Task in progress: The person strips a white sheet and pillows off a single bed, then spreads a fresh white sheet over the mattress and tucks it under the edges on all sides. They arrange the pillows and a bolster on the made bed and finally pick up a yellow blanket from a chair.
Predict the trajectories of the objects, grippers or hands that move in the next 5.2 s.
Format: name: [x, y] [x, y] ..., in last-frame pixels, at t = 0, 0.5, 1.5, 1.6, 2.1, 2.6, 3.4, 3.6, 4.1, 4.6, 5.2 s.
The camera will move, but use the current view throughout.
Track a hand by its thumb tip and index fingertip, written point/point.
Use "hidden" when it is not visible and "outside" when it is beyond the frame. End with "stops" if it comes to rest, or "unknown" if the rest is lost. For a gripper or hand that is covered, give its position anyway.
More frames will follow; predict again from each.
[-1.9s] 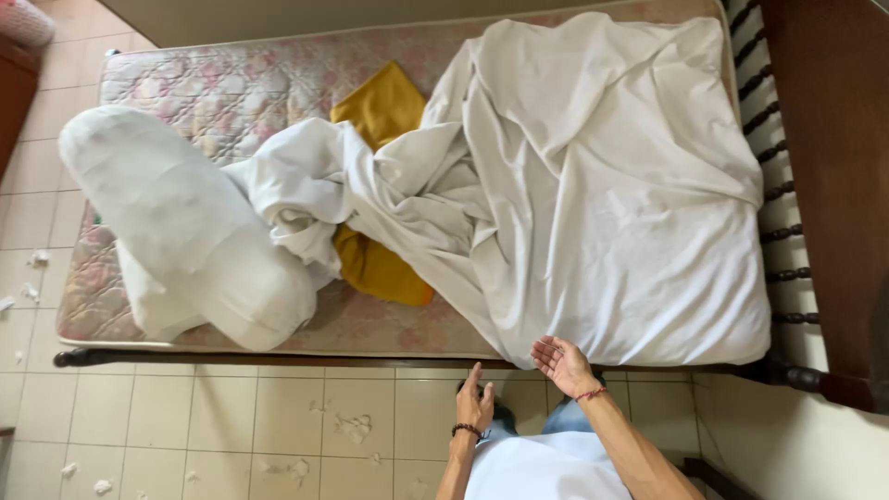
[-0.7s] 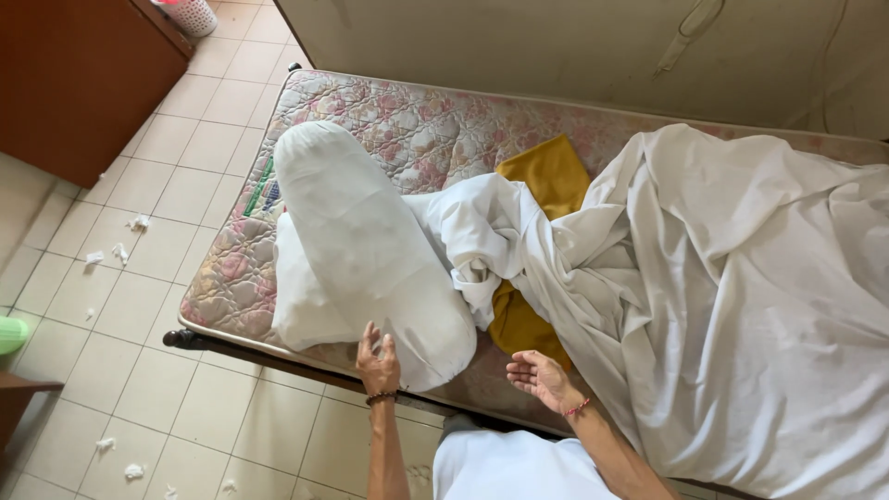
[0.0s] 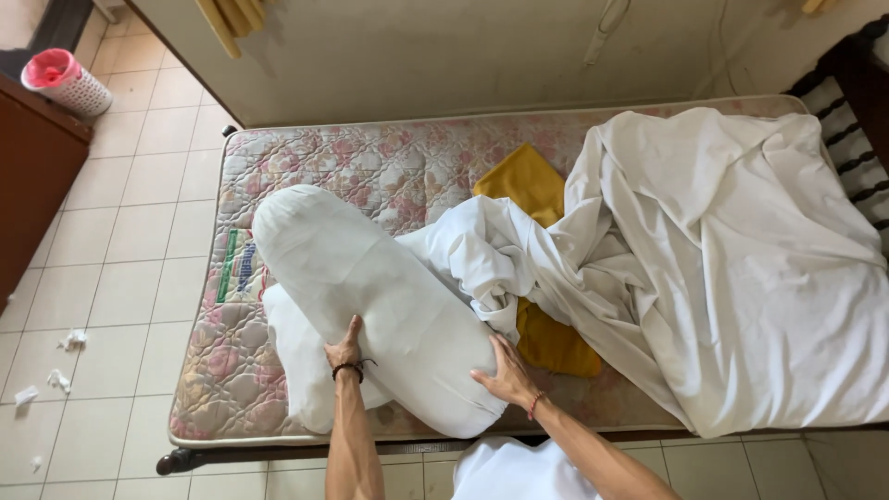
white bolster: [382, 308] [391, 319] [663, 344] [698, 348] [804, 339] [837, 322] [821, 267] [829, 271] [838, 270] stops
left hand: [360, 317]/[330, 335] [396, 346]/[388, 342] [626, 411]/[605, 389] [658, 408]/[634, 388] [764, 368]/[724, 349] [820, 318]/[778, 319] [839, 312]/[805, 285] [864, 328]/[824, 306] [792, 396]/[750, 373] [648, 469]/[613, 452] [531, 436]/[504, 424]
right hand: [475, 371]/[497, 333] [461, 323]/[478, 295] [783, 422]/[759, 412] [820, 430]/[799, 426] outside outside outside outside [839, 369]/[827, 351] [696, 458]/[680, 445] [551, 408]/[536, 387]

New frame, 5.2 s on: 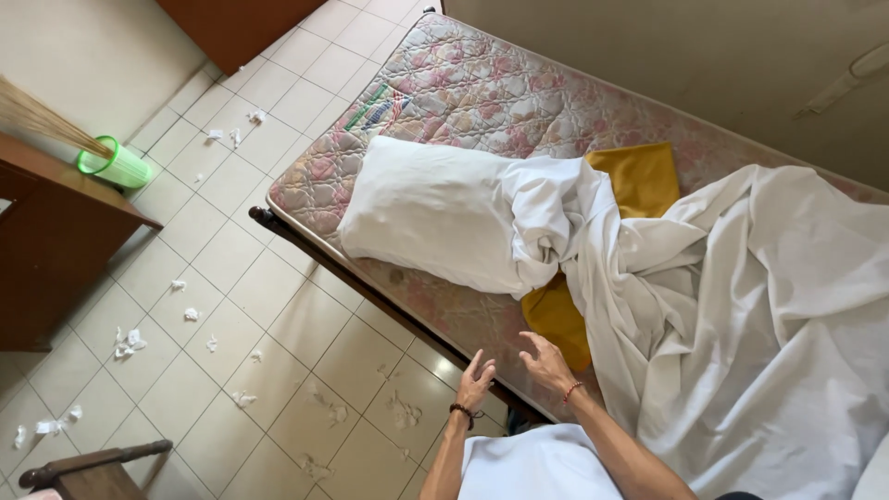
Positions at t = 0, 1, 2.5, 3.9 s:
white pillow: [442, 215] [442, 207] [497, 222] outside
left hand: [493, 365]/[482, 347] [426, 240]/[439, 264] [433, 286]/[453, 280] [812, 459]/[804, 456]
right hand: [523, 352]/[523, 331] [459, 189]/[469, 166] [502, 304]/[508, 305] outside

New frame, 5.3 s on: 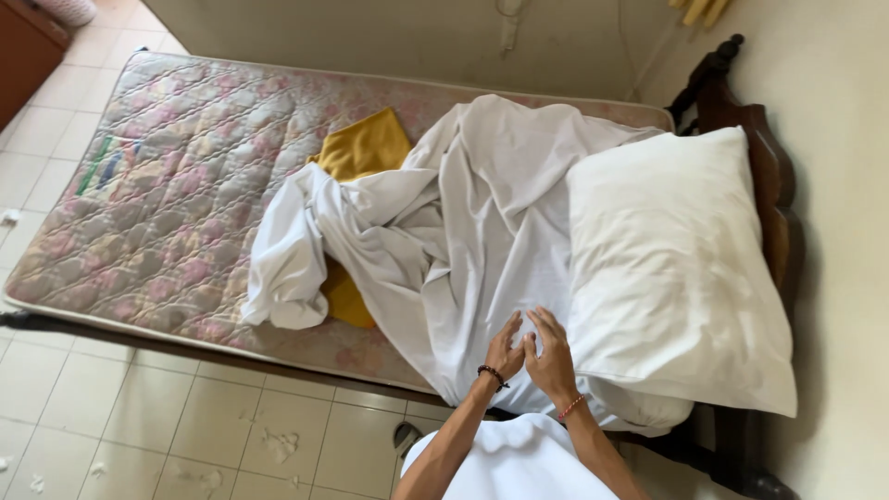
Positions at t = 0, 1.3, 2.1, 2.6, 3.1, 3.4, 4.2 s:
white bed sheet: [472, 243] [472, 243] [435, 228] [456, 231] [469, 237] [465, 235] [475, 281]
yellow blanket: [361, 153] [361, 153] [361, 153] [361, 153] [349, 196] [333, 186] [216, 248]
left hand: [531, 335]/[517, 308] [296, 344]/[298, 335] [299, 276]/[282, 267] [328, 334]/[336, 331] [338, 256]/[313, 247] [304, 235]/[307, 233] [90, 286]/[135, 266]
right hand: [529, 335]/[530, 312] [302, 328]/[309, 313] [300, 304]/[333, 294] [362, 313]/[372, 311] [415, 354]/[433, 356] [376, 345]/[389, 347] [294, 297]/[292, 286]

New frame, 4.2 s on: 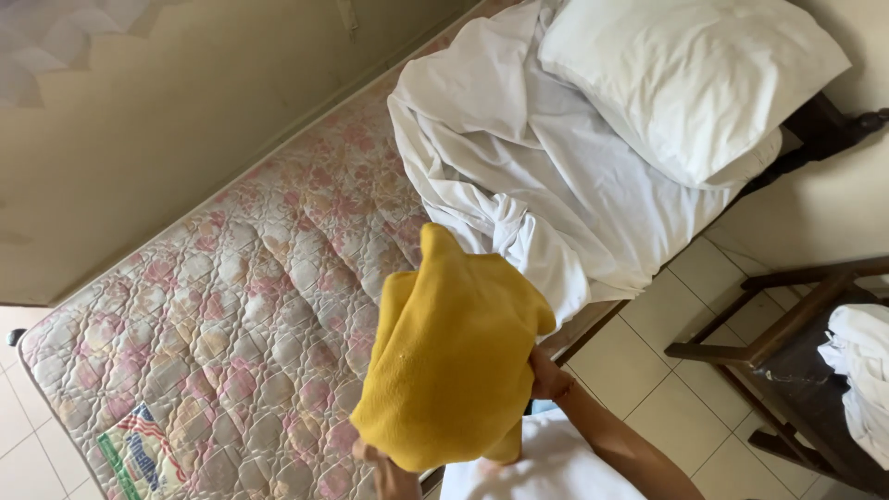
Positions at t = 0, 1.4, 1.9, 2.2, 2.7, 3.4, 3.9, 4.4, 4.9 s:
yellow blanket: [451, 354] outside outside outside outside stops
left hand: outside/[405, 447] [825, 406]/[825, 420] outside [873, 415]/[867, 413] [863, 379]/[838, 356] [716, 375]/[694, 359] [581, 373]/[566, 366] [541, 359]/[529, 358] [501, 319]/[518, 308]
right hand: [516, 333]/[487, 335] outside outside outside/[882, 415] [866, 399]/[848, 392] [740, 386]/[726, 381] [617, 378]/[603, 373] [553, 317]/[542, 312] [556, 310]/[540, 324]

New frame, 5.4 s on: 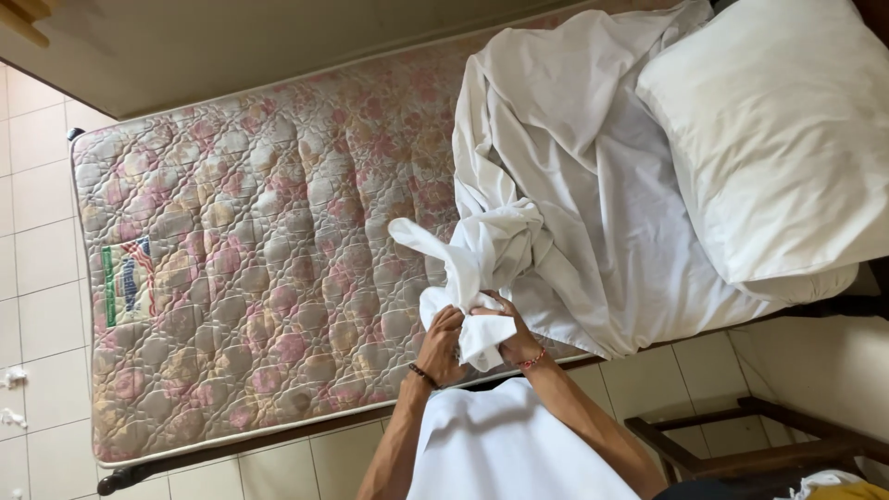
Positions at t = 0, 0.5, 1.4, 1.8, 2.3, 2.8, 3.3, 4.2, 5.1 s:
white bed sheet: [569, 194] [538, 208] [499, 260] [459, 297] [443, 266] [382, 270] [387, 269] [286, 285] [260, 305]
left hand: [460, 341]/[464, 322] [402, 331]/[400, 317] [345, 370]/[350, 360] [270, 347]/[261, 332] [265, 374]/[277, 368] [219, 391]/[224, 390] [250, 384]/[258, 378] [157, 258]/[137, 238] [90, 277]/[78, 268]
right hand: [477, 309]/[472, 295] [424, 352]/[421, 345] [372, 398]/[366, 389] [298, 463]/[293, 451] [171, 365]/[175, 331] [250, 377]/[260, 371] [262, 392]/[266, 382] [220, 445]/[252, 420] [132, 458]/[145, 447]

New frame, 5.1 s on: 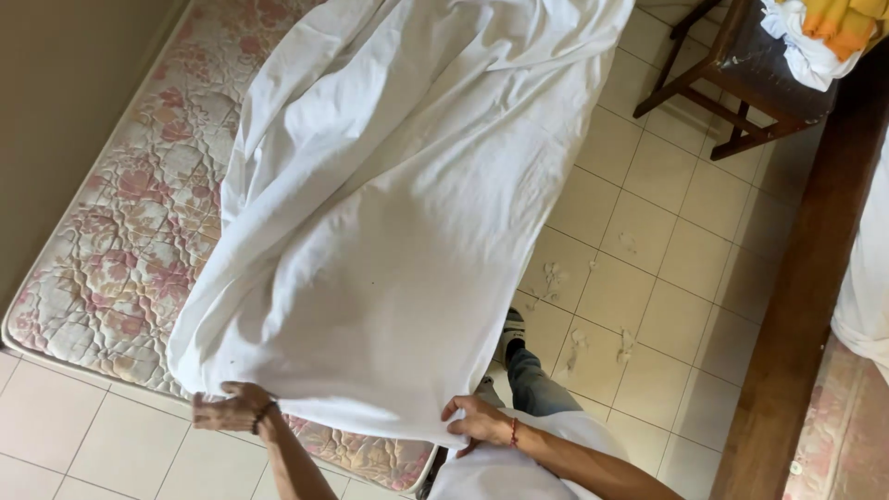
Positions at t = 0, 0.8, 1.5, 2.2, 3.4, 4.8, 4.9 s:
white bed sheet: [410, 201] [415, 222] [394, 266] [371, 288] [387, 321] [366, 343] [357, 341]
left hand: [218, 391]/[198, 395] [484, 448]/[473, 419] [453, 464]/[453, 443] [450, 453]/[439, 435] [401, 435]/[400, 429] [348, 499]/outside [344, 494]/[345, 499]
right hand: [449, 427]/[444, 416] [494, 427]/[486, 419] [471, 440]/[457, 427] [445, 421]/[440, 411] [424, 491]/[426, 459] outside outside

